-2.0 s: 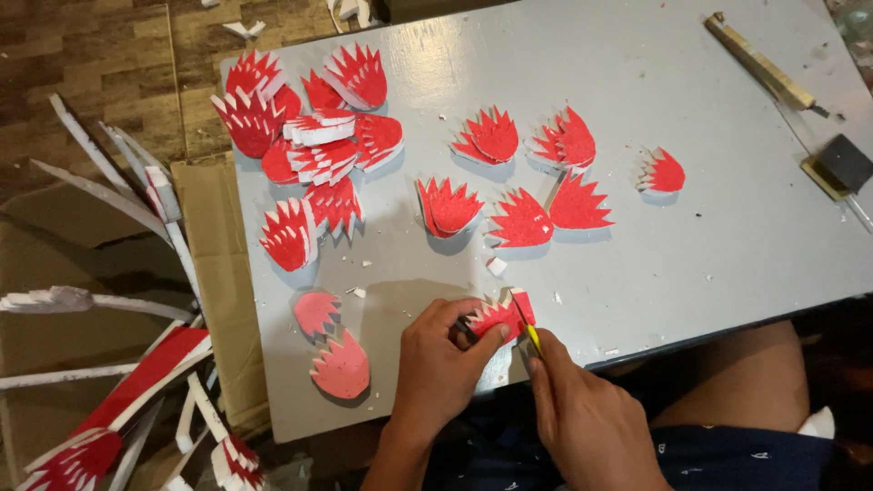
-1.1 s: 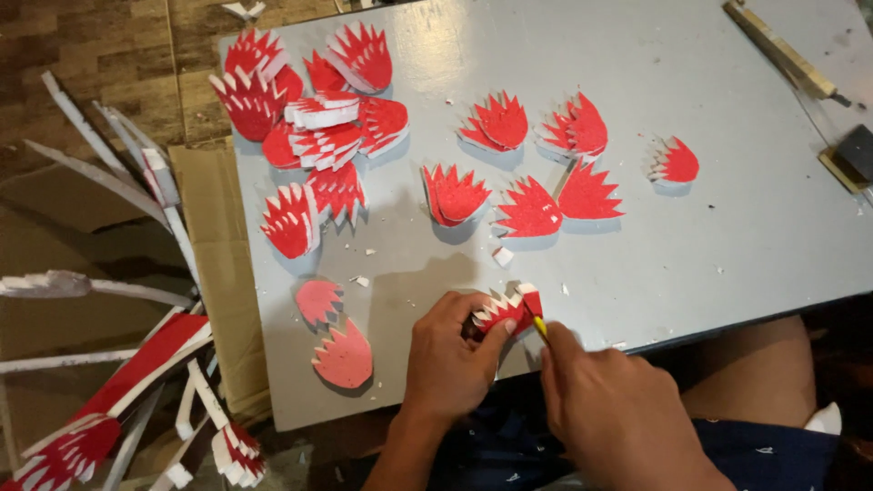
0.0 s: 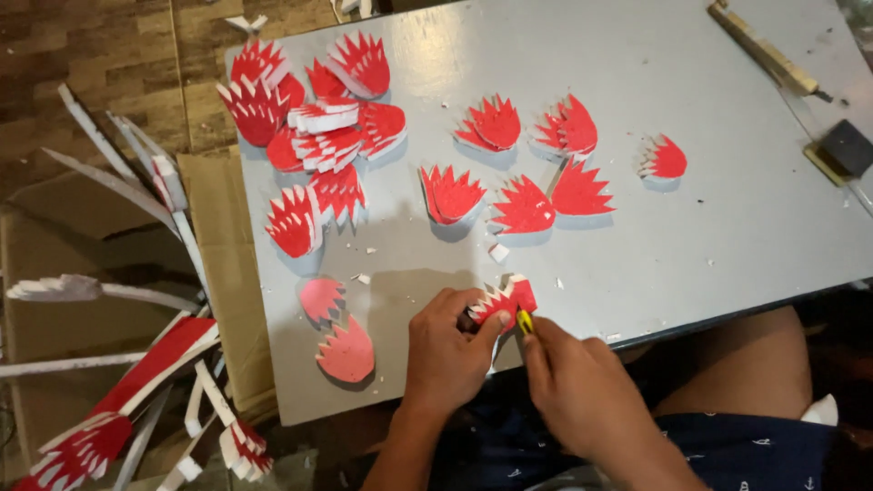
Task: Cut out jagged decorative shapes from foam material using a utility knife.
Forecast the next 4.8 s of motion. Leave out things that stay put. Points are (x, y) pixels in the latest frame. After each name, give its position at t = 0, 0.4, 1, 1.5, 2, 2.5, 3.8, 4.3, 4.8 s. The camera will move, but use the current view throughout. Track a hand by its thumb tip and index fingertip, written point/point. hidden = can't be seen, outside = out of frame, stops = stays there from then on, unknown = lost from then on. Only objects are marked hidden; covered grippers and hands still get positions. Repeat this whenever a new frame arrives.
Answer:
yellow utility knife: (525, 322) (529, 345) (583, 411) (553, 331) (560, 346) (588, 349) (542, 337) (542, 344) (536, 332)
small jagged red foam piece: (501, 303) (504, 301) (498, 300) (494, 310) (489, 315) (493, 320) (497, 315) stops
left hand: (502, 315)/(491, 304) (505, 313)/(492, 304) (501, 308)/(493, 298) (494, 311)/(484, 283) (478, 326)/(488, 289) (506, 335)/(491, 306) (509, 328)/(497, 305) stops
right hand: (529, 344)/(530, 357) (531, 366)/(529, 364) (594, 437)/(590, 407) (560, 358)/(556, 314) (563, 369)/(554, 329) (590, 374)/(569, 338) (548, 372)/(547, 324) (548, 381)/(547, 331) (545, 371)/(536, 326)

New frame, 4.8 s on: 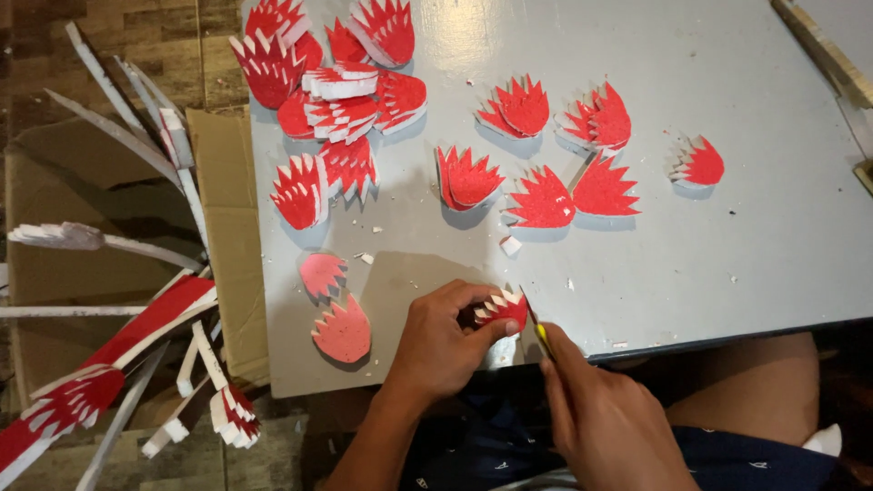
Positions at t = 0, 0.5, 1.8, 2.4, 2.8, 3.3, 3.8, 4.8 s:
yellow utility knife: (542, 333) (540, 337) (526, 341) (599, 371) (572, 347) (551, 340) (540, 339) (530, 331)
left hand: (515, 324)/(505, 299) (514, 323)/(506, 299) (515, 318)/(502, 295) (498, 310)/(505, 283) (509, 316)/(488, 293) (508, 313)/(511, 306) (506, 308)/(516, 301) (514, 302)/(516, 295)
right hand: (546, 373)/(542, 327) (545, 370)/(536, 331) (530, 380)/(522, 340) (607, 399)/(595, 362) (574, 378)/(568, 326) (552, 378)/(555, 317) (541, 382)/(544, 318) (538, 373)/(538, 311)

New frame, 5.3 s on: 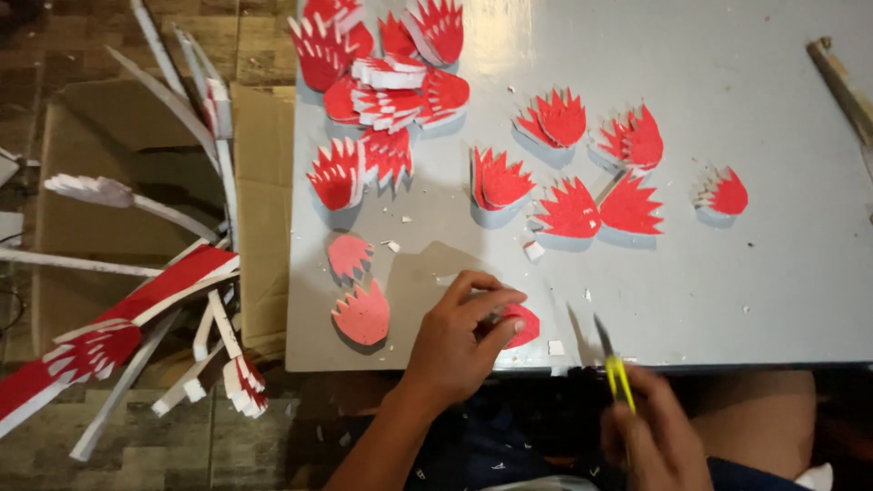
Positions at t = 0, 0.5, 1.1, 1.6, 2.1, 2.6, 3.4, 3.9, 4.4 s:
yellow utility knife: (617, 374) (564, 326) (625, 370) (579, 318) (565, 320) (587, 327) (806, 198) (778, 276) (572, 260)
small jagged red foam piece: (518, 325) (534, 324) (529, 327) (546, 313) (530, 314) (517, 305) (518, 294) (519, 291) (512, 281)
small jagged red foam piece: (726, 194) (726, 194) (726, 194) (726, 194) (726, 194) (726, 194) (726, 194) (693, 272) (708, 274)
left hand: (515, 321)/(524, 302) (496, 308)/(507, 276) (519, 337)/(514, 287) (488, 295)/(504, 275) (522, 330)/(513, 279) (519, 317)/(513, 291) (509, 301)/(505, 269) (507, 297)/(503, 267) (501, 286)/(490, 260)
right hand: (615, 405)/(610, 367) (542, 339)/(533, 338) (594, 386)/(588, 374) (560, 327)/(551, 333) (542, 331)/(536, 333) (584, 350)/(577, 319) (752, 201)/(760, 189) (714, 271)/(727, 270) (545, 267)/(550, 255)

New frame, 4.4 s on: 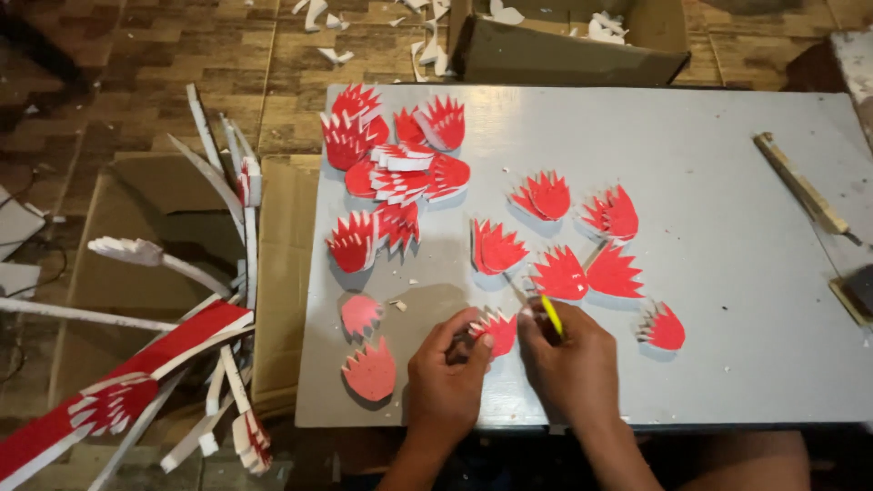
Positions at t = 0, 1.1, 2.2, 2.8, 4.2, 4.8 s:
yellow utility knife: (550, 314) (553, 369) (534, 392) (534, 380) stops
small jagged red foam piece: (496, 333) (512, 346) stops
left hand: (486, 337)/(476, 313) (516, 360)/(510, 341) (511, 355)/(507, 341) (516, 353)/(510, 339) (516, 360)/(509, 338) (517, 361)/(509, 344)
right hand: (526, 319)/(531, 309) (553, 391)/(537, 350) (539, 431)/(537, 379) (538, 426)/(544, 369) (535, 417)/(539, 365) (538, 418)/(540, 367)

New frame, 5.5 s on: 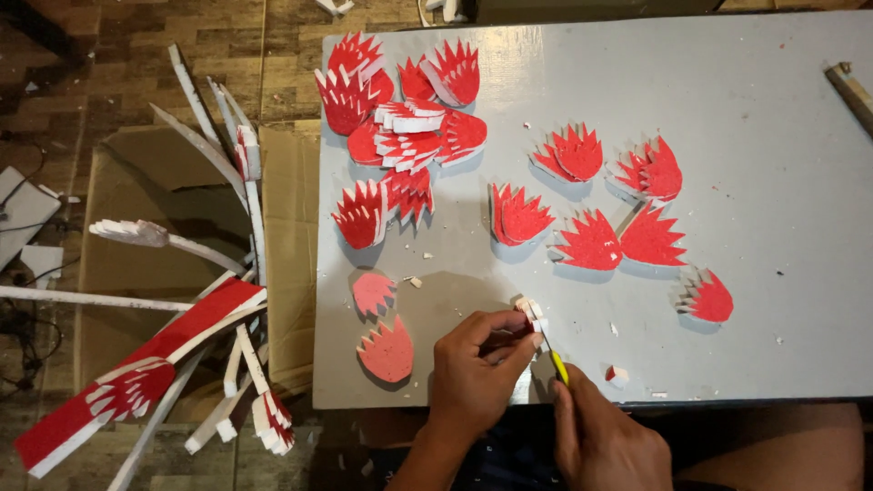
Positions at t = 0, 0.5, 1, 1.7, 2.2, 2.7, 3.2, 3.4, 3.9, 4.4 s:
yellow utility knife: (558, 364) (551, 353) (549, 348) (553, 360) (550, 355) (551, 353) (550, 350) (546, 346) (549, 351) (625, 446)
left hand: (535, 339)/(525, 322) (532, 338)/(523, 321) (534, 338)/(525, 320) (535, 335)/(525, 319) (534, 333)/(523, 316) (537, 335)/(526, 317) (537, 331)/(526, 315) (536, 331)/(526, 314) (539, 331)/(529, 314) (533, 336)/(514, 297)
right hand: (565, 390)/(562, 361) (556, 382)/(552, 356) (556, 378)/(553, 359) (556, 387)/(557, 375) (551, 381)/(554, 365) (552, 384)/(556, 366) (546, 378)/(564, 384) (543, 375)/(559, 378) (547, 380)/(565, 391) (630, 461)/(629, 444)

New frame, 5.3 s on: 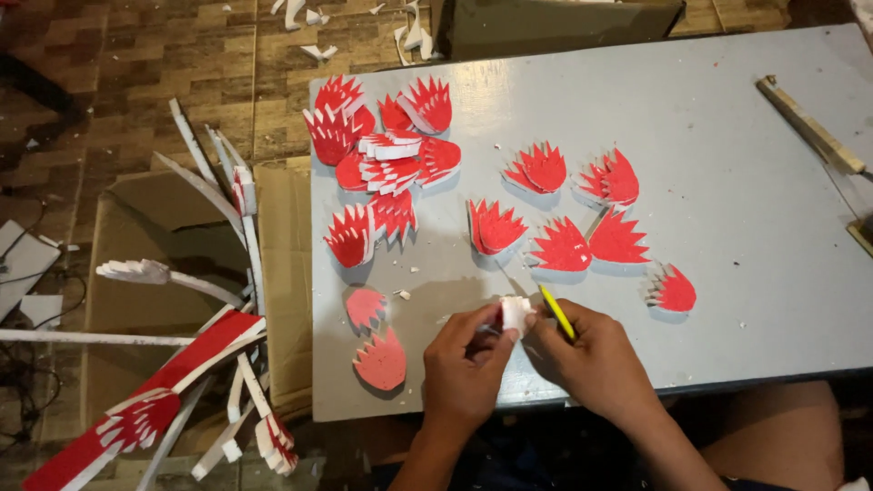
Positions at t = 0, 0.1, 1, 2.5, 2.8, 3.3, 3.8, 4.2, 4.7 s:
yellow utility knife: (557, 312) (569, 311) (632, 358) (604, 299) (589, 304) (575, 316) (610, 339) (612, 411) (697, 340)
small jagged red foam piece: (516, 315) (528, 314) (566, 345) (534, 313) (523, 314) (522, 313) (529, 298) stops
small jagged red foam piece: (672, 291) (672, 291) (672, 291) (672, 291) (672, 291) (672, 291) (672, 291) (672, 291) (630, 331)
large jagged red foam piece: (561, 248) (561, 248) (561, 248) (522, 300) (518, 299) (517, 301) (527, 288) stops
thin jagged foam slice: hidden (499, 311) (527, 388) hidden hidden hidden hidden hidden hidden
left hand: (509, 332)/(499, 306) (496, 327)/(490, 309) (554, 372)/(544, 351) (512, 351)/(501, 316) (514, 351)/(507, 321) (511, 352)/(508, 323) (518, 356)/(517, 327) (531, 365)/(533, 338) (540, 365)/(537, 343)
right hand: (534, 320)/(538, 342) (551, 319)/(559, 347) (581, 364)/(582, 356) (557, 312)/(560, 310) (547, 317)/(550, 304) (530, 343)/(539, 293) (562, 357)/(571, 317) (590, 423)/(599, 398) (633, 337)/(655, 335)

